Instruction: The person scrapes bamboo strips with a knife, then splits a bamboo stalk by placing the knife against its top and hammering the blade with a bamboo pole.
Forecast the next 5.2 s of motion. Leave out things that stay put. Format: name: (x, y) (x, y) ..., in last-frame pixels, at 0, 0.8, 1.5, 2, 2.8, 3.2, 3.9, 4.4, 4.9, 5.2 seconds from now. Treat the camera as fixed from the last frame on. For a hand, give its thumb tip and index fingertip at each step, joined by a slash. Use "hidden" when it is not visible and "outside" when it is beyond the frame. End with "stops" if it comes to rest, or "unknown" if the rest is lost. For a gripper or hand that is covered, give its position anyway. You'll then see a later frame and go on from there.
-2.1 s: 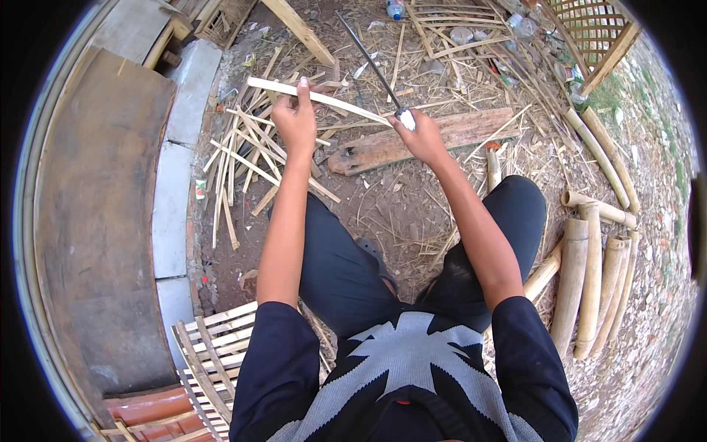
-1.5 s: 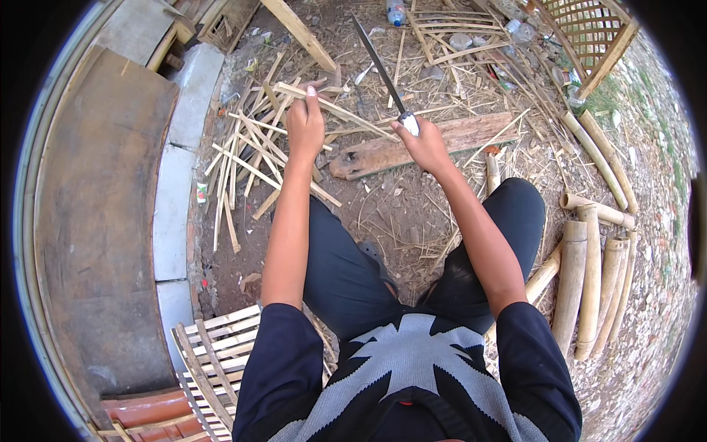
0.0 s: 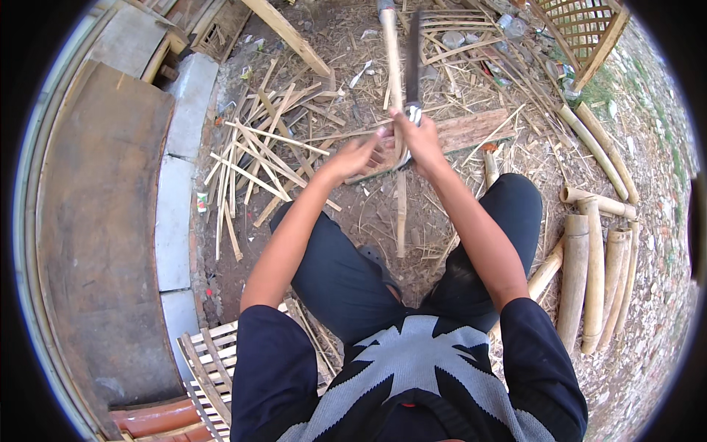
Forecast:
long knife with a shiny handle: (413, 83) (449, 61) (341, 137) (393, 97) (356, 122) (387, 117) (378, 120) (378, 111) (401, 108) (378, 117)
thin pale bamboo strip: (399, 133) (363, 108) (321, 127) (339, 141) (325, 148) (339, 154) (331, 163) (317, 162) (320, 178) (317, 161)
left hand: (379, 126)/(382, 148) (356, 119)/(360, 131) (318, 130)/(323, 141) (336, 138)/(339, 149) (322, 149)/(324, 158) (336, 153)/(338, 162) (327, 162)/(332, 175) (313, 165)/(319, 179) (318, 177)/(321, 190) (313, 167)/(317, 181)
right hand: (392, 113)/(392, 120) (425, 88)/(431, 100) (375, 161)/(394, 149) (418, 127)/(432, 121) (395, 151)/(412, 140) (419, 144)/(434, 135) (408, 145)/(422, 136) (401, 129)/(421, 127) (416, 137)/(432, 131) (393, 134)/(413, 132)

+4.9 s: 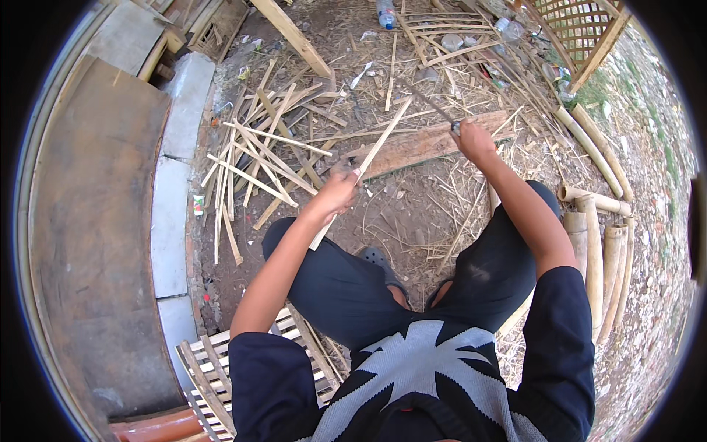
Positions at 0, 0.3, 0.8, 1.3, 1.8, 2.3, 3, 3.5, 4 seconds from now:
long knife with a shiny handle: (433, 105) (415, 112) (463, 104) (413, 119) (437, 192) (438, 200) (436, 178) (437, 190) (446, 183)
thin pale bamboo strip: (360, 171) (358, 153) (349, 170) (369, 192) (369, 210) (347, 186) (372, 185) (352, 218) (350, 201)
left hand: (359, 169)/(360, 184) (354, 159)/(357, 173) (346, 173)/(351, 187) (369, 189)/(371, 199) (365, 210)/(370, 220) (338, 188)/(342, 206) (370, 180)/(367, 196) (347, 214)/(345, 234) (349, 195)/(348, 213)
right hand: (449, 134)/(462, 130) (432, 130)/(449, 129) (464, 127)/(476, 132) (423, 162)/(437, 163) (430, 223)/(443, 226) (429, 226)/(438, 231) (429, 208)/(442, 211) (429, 223)/(441, 226) (436, 213)/(442, 221)

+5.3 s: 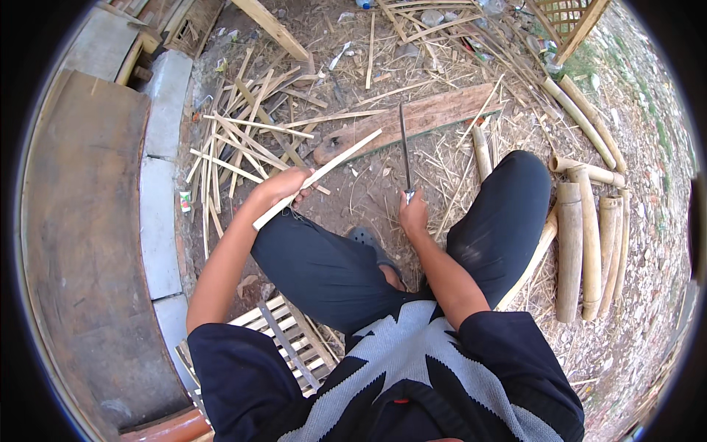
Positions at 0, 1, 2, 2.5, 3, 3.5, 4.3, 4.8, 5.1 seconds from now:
long knife with a shiny handle: (405, 160) (392, 167) (392, 159) (394, 156) (387, 112) (398, 95) (413, 91) (423, 89) (413, 95)
thin pale bamboo strip: (316, 176) (313, 178) (313, 181) (313, 178) (319, 157) (366, 121) (366, 95) (382, 88) (382, 85)
left hand: (313, 171)/(313, 187) (314, 173)/(313, 190) (311, 176)/(311, 192) (312, 175)/(313, 190) (317, 167)/(325, 169) (360, 130)/(369, 138) (379, 111)/(379, 107) (398, 113)/(396, 108) (400, 115)/(398, 110)
right hand: (403, 192)/(416, 196) (393, 198)/(407, 200) (393, 194)/(406, 197) (395, 190)/(407, 197) (394, 144)/(405, 154) (400, 131)/(410, 150) (410, 135)/(418, 146) (422, 131)/(427, 139) (418, 136)/(425, 145)

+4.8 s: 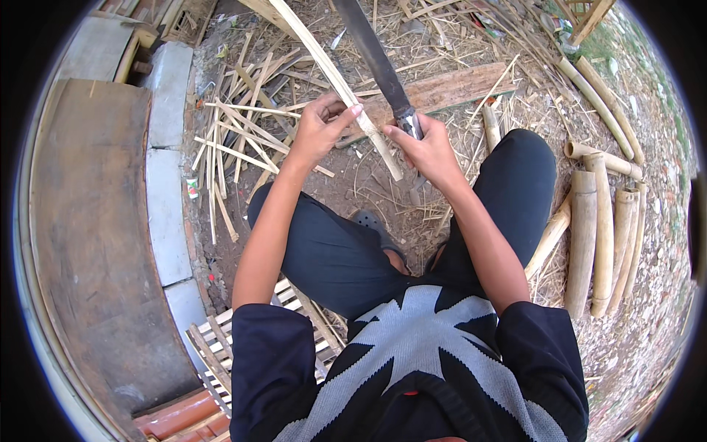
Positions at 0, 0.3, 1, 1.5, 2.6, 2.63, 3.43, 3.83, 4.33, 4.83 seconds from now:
long knife with a shiny handle: (388, 77) (377, 86) (407, 77) (469, 58) (384, 56) (387, 49) (499, 27) (419, 49) (331, 104) (329, 100)
thin pale bamboo strip: (337, 81) (338, 78) (364, 103) (357, 109) (368, 103) (370, 97) (453, 55) (376, 94) (373, 94) (353, 99)
left hand: (359, 109)/(359, 102) (361, 111)/(362, 104) (368, 130)/(368, 123) (350, 126)/(356, 127) (354, 111)/(371, 115) (357, 109)/(374, 114) (371, 88)/(367, 113) (312, 95)/(315, 116) (304, 110)/(303, 123) (311, 111)/(308, 120)
right hand: (387, 129)/(397, 137) (383, 135)/(394, 145) (397, 116)/(403, 124) (448, 86)/(448, 95) (376, 99)/(384, 105) (378, 90)/(386, 97) (466, 46)/(465, 55) (416, 76)/(425, 103) (355, 145)/(380, 142) (354, 142)/(378, 138)

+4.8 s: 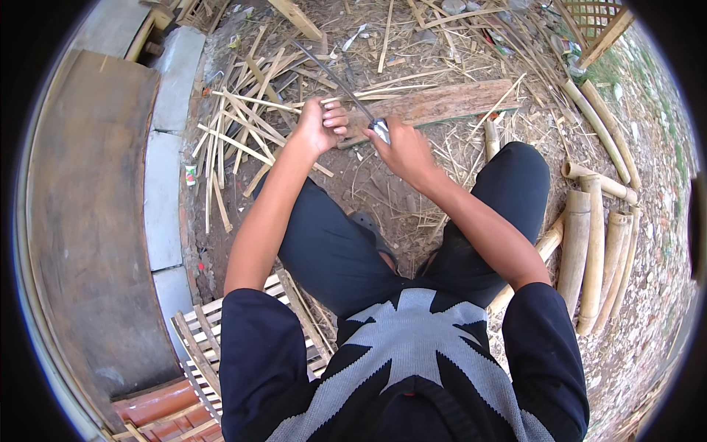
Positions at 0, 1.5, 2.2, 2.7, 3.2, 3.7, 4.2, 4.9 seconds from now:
long knife with a shiny handle: (348, 91) (404, 110) (413, 112) (353, 121) (397, 120) (388, 113) (405, 115) (507, 89)
thin pale bamboo strip: (370, 93) (363, 115) (340, 141) (337, 140) (320, 160) (329, 165) (322, 222) outside
left hand: (328, 99)/(326, 108) (338, 128)/(330, 142) (315, 171)/(305, 190) (311, 173)/(304, 191) (300, 194)/(293, 213) (310, 205)/(302, 226) (279, 255)/(275, 286) (343, 38)/(364, 76)
right hand: (368, 133)/(390, 132) (411, 134)/(430, 138) (415, 138)/(433, 142) (381, 149)/(402, 143) (403, 142)/(423, 145) (399, 141)/(418, 140) (411, 146)/(430, 151) (484, 111)/(483, 126)

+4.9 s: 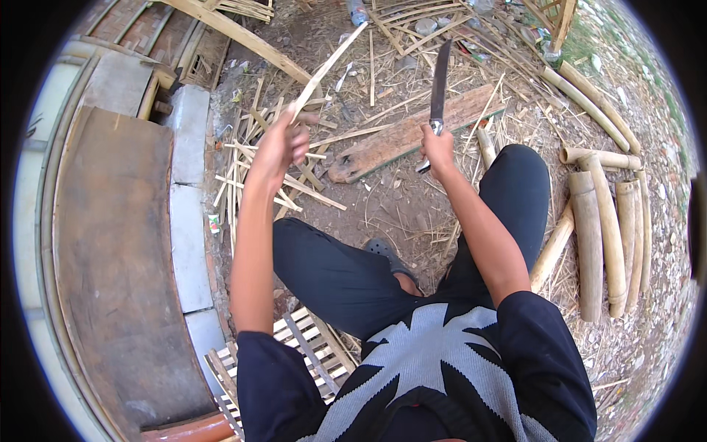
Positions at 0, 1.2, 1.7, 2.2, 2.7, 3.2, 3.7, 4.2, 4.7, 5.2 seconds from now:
long knife with a shiny handle: (437, 102) (398, 137) (386, 151) (389, 143) (370, 148) (393, 138) (456, 114) (470, 114) (482, 107) (484, 101)
thin pale bamboo strip: (319, 75) (363, 83) stops
left hand: (297, 109)/(316, 129) (353, 173)/(350, 168) (349, 181)/(345, 178) (358, 173)/(353, 170) (371, 162)/(374, 169) (386, 154)/(390, 161) (443, 132)/(444, 140) (465, 130)/(463, 136) (478, 122)/(478, 129) (480, 117)/(483, 125)
right hand: (425, 125)/(427, 137) (388, 151)/(392, 158) (378, 163)/(381, 169) (380, 159)/(383, 165) (375, 150)/(368, 159) (391, 141)/(386, 152) (439, 111)/(445, 105) (580, 162)/(577, 161) (575, 190)/(577, 189) (567, 150)/(571, 148)

